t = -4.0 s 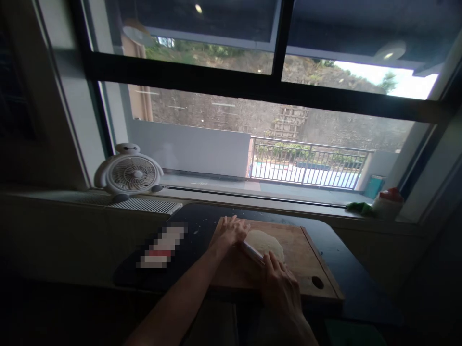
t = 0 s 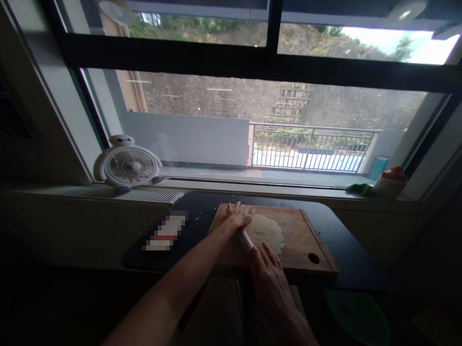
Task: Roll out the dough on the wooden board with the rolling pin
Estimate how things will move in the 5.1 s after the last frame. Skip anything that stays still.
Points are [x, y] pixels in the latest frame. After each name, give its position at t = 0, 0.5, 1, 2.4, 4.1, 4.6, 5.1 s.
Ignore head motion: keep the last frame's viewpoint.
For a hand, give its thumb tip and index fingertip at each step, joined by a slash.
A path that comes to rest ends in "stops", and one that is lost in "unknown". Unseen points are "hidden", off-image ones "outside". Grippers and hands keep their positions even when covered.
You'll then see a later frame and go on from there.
wooden rolling pin: [247, 241] [251, 238] [242, 241] [236, 216] [276, 228] [269, 236] [274, 233]
right hand: [257, 267]/[251, 248] [262, 261]/[257, 247] [258, 267]/[248, 248] [247, 203]/[250, 208] [298, 240]/[297, 239] [299, 251]/[295, 239] [302, 250]/[298, 238]

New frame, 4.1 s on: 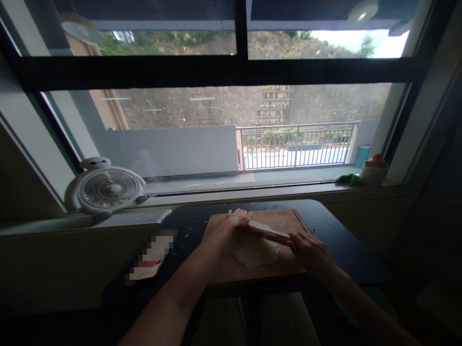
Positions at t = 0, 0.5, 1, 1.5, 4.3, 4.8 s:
wooden rolling pin: [269, 234] [262, 243] [268, 239] [266, 243] [274, 248] [272, 247]
right hand: [291, 243]/[291, 242] [294, 254]/[289, 242] [297, 253]/[292, 240] [298, 260]/[293, 246] [292, 267]/[286, 253] [292, 268]/[288, 258]

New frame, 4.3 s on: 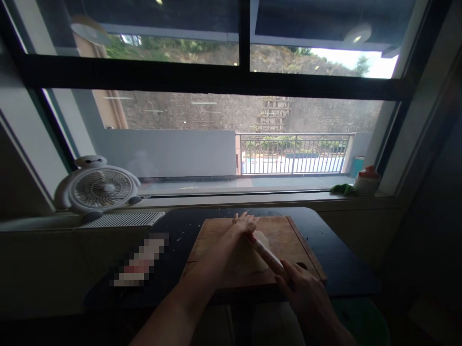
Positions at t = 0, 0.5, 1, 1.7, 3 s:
wooden rolling pin: [266, 256] [265, 255] [261, 248] [251, 229] [248, 223]
right hand: [283, 275]/[279, 261] [284, 277]/[280, 267] [285, 266]/[280, 255] [263, 231]/[264, 225] [257, 219]/[261, 222]

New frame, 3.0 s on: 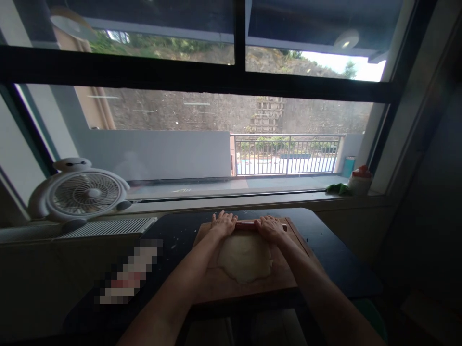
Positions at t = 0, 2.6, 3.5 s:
wooden rolling pin: [247, 226] [250, 232] [249, 246]
left hand: [237, 218]/[236, 218] [243, 232]/[243, 228] unknown
right hand: [256, 221]/[260, 224] [254, 227]/[256, 227] [256, 231]/[258, 233]

